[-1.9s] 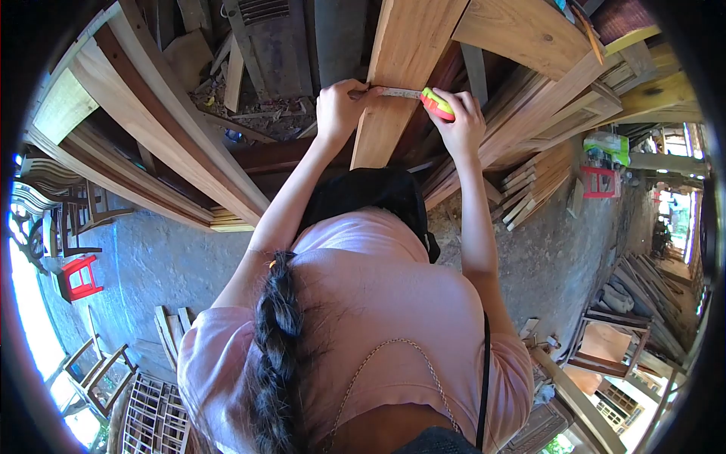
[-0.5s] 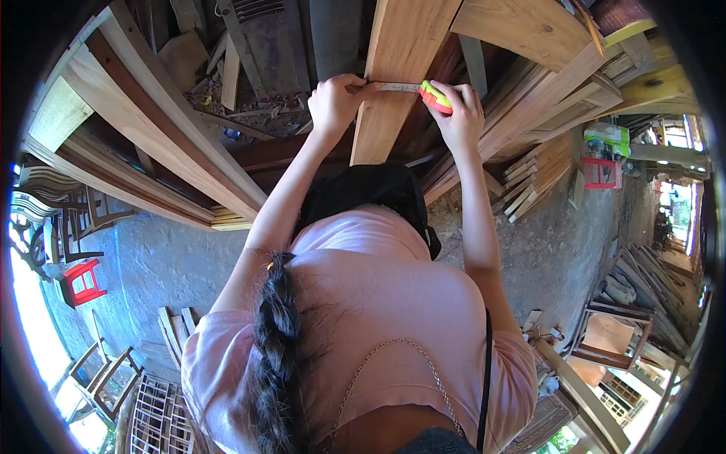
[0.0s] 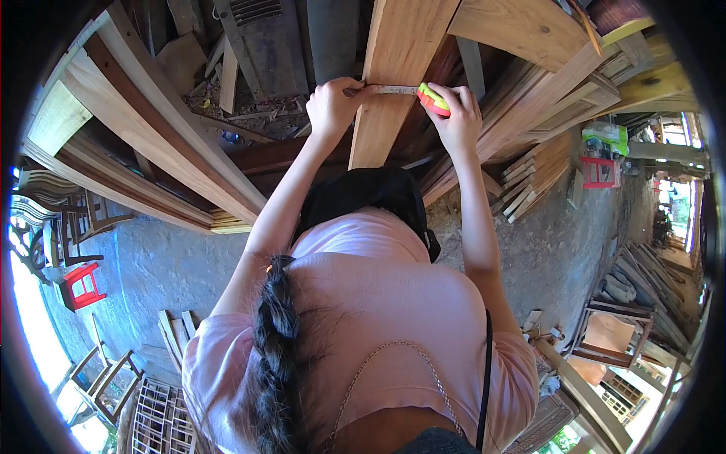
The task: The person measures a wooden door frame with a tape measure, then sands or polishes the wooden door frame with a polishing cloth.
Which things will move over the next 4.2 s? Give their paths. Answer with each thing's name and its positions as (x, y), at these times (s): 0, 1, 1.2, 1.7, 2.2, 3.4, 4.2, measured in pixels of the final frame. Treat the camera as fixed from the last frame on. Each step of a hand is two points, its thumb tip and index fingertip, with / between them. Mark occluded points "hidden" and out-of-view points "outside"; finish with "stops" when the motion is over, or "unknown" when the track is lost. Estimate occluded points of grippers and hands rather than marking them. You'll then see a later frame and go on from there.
red and yellow tape measure: (433, 100) (434, 100) (435, 100) (459, 104) (548, 123) (559, 125) (559, 125)
left hand: (378, 91)/(358, 89) (377, 90)/(358, 89) (378, 90)/(359, 89) (379, 89)/(359, 87) (366, 88)/(347, 87) stops
right hand: (428, 104)/(432, 86) (428, 104)/(433, 86) (429, 104)/(433, 86) (454, 109)/(458, 92) (540, 124)/(546, 112) (550, 125)/(557, 114) (550, 124)/(556, 112)

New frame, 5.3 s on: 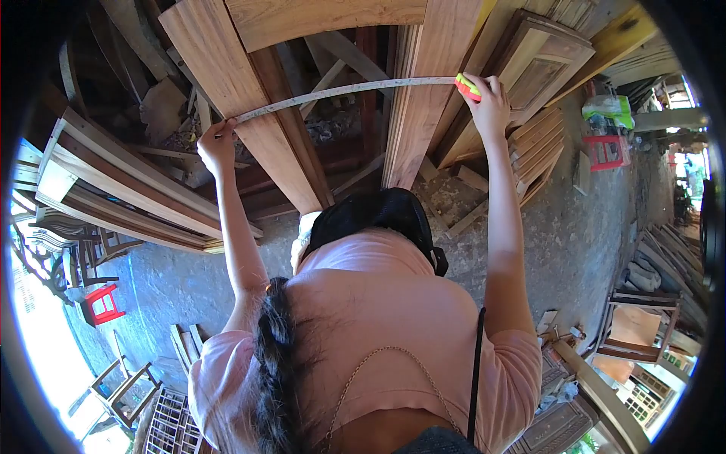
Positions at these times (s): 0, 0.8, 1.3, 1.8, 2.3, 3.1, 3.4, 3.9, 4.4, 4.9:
red and yellow tape measure: (467, 87) (468, 88) (467, 87) (467, 88) (357, 107) (292, 179) (312, 201) (320, 226) (306, 206) (308, 206)
left hand: (233, 118)/(226, 124) (234, 118)/(225, 123) (234, 118)/(224, 123) (234, 119)/(227, 123) (235, 121)/(228, 123) (266, 153)/(269, 138) (296, 184)/(301, 176) (267, 119)/(267, 103) (253, 60)/(245, 46) (252, 59)/(246, 51)
right hand: (465, 92)/(465, 74) (465, 93)/(467, 74) (465, 92)/(466, 74) (464, 92)/(466, 74) (354, 113)/(354, 97) (285, 180)/(298, 163) (297, 203)/(312, 186) (314, 220)/(330, 207) (296, 204)/(311, 197) (298, 202)/(313, 194)

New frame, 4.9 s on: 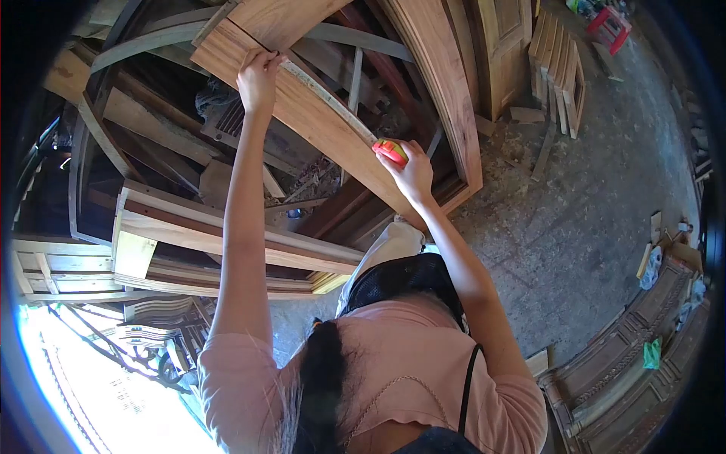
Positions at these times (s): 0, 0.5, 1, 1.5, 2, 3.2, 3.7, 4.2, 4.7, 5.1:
red and yellow tape measure: (390, 152) (388, 153) (392, 150) (427, 180) (446, 198) (452, 211) stops
left hand: (284, 57)/(276, 55) (283, 55)/(275, 53) (279, 57)/(271, 55) (240, 59)/(233, 56) (211, 50)/(196, 48) (279, 21)/(263, 28) (293, 12)/(276, 16) (294, 13)/(279, 14) (288, 17)/(273, 17) (279, 23)/(264, 22)
right hand: (380, 154)/(390, 144) (378, 156)/(388, 146) (384, 157)/(393, 150) (411, 195)/(420, 192) (428, 215)/(433, 211) (432, 223)/(435, 216) stops

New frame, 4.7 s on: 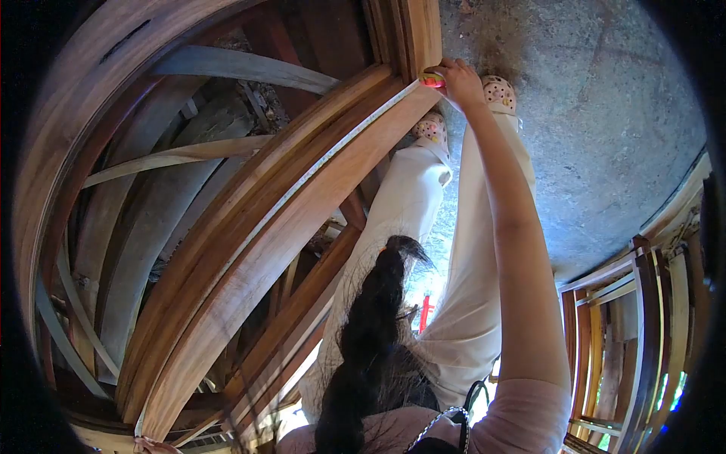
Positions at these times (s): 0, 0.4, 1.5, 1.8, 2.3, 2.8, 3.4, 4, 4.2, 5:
red and yellow tape measure: (431, 78) (429, 78) (420, 78) (419, 83) (296, 209) (246, 385) outside (189, 428) (193, 420) (194, 445)
blue sanding cloth: hidden hidden hidden hidden hidden hidden hidden hidden (87, 424) (114, 446)
left hand: (103, 419)/(105, 415) (107, 414)/(108, 410) (118, 416)/(118, 412) (124, 422)/(124, 417) (140, 419)/(139, 416) (138, 427)/(137, 427) outside (191, 440)/(180, 416) (194, 431)/(186, 410) (185, 444)/(179, 435)
right hand: (437, 86)/(428, 71) (438, 85)/(428, 71) (439, 85)/(428, 70) (438, 85)/(428, 71) (356, 153)/(349, 130) (246, 389)/(233, 369) outside outside/(133, 453) (106, 445)/(102, 441) unknown

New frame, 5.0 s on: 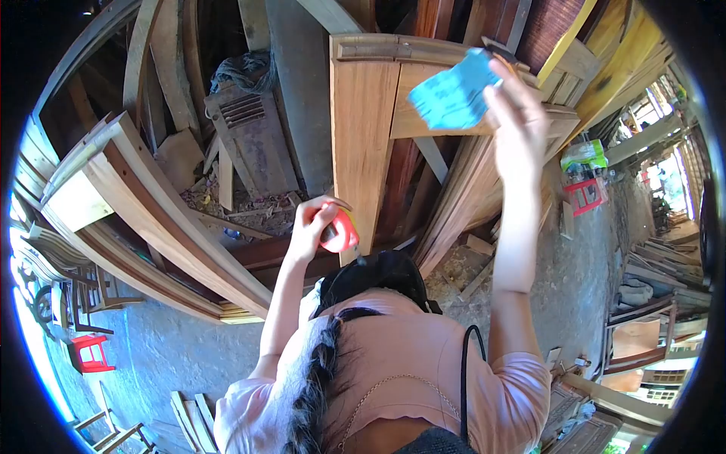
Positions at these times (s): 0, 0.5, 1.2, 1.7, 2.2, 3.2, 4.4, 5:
red and yellow tape measure: (338, 230) (367, 250) (365, 274) (354, 273) (353, 270) (344, 223) (342, 222) (393, 28)
blue sanding cloth: (454, 93) (374, 203) (376, 241) (388, 235) (376, 233) (392, 95) (470, 85) (409, 91)
left hand: (336, 209)/(345, 210) (367, 216)/(371, 212) (364, 242)/(365, 249) (363, 246)/(359, 241) (355, 241)/(355, 242) (351, 192)/(334, 201) (348, 192)/(334, 201) outside
right hand: (486, 89)/(489, 63) (389, 206)/(387, 182) (381, 249)/(377, 239) (386, 233)/(379, 228) (374, 233)/(373, 223) (378, 111)/(376, 87) (452, 98)/(453, 81) (420, 105)/(411, 93)

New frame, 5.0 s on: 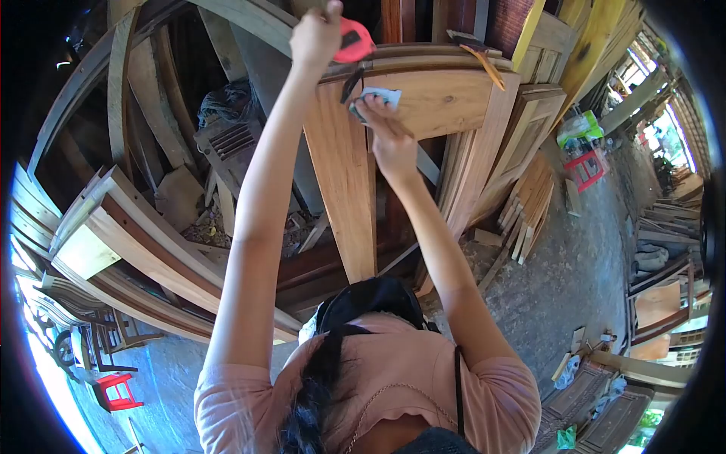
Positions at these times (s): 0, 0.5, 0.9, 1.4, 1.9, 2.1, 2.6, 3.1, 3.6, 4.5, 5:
red and yellow tape measure: (352, 41) (362, 50) stops
blue sanding cloth: (379, 101) (402, 94) (390, 90) (446, 89) (506, 90) (486, 88) (478, 95) (474, 105) (502, 111) (502, 114) (471, 112)
left hand: (329, 3)/(320, 15) (359, 17)/(338, 29) (342, 21)/(339, 30) (302, 63)/(306, 72) (301, 66)/(306, 74) (301, 66)/(304, 73) (300, 67)/(303, 74) (299, 67)/(301, 75) (296, 68)/(298, 76) (297, 69)/(301, 75) (301, 69)/(305, 76)
right hand: (390, 115)/(379, 104) (408, 114)/(396, 100) (400, 109)/(388, 99) (443, 111)/(437, 95) (491, 106)/(489, 88) (482, 106)/(482, 87) (483, 108)/(477, 94) (476, 121)/(470, 105) (494, 133)/(487, 117) (488, 131)/(485, 112) (452, 130)/(453, 109)

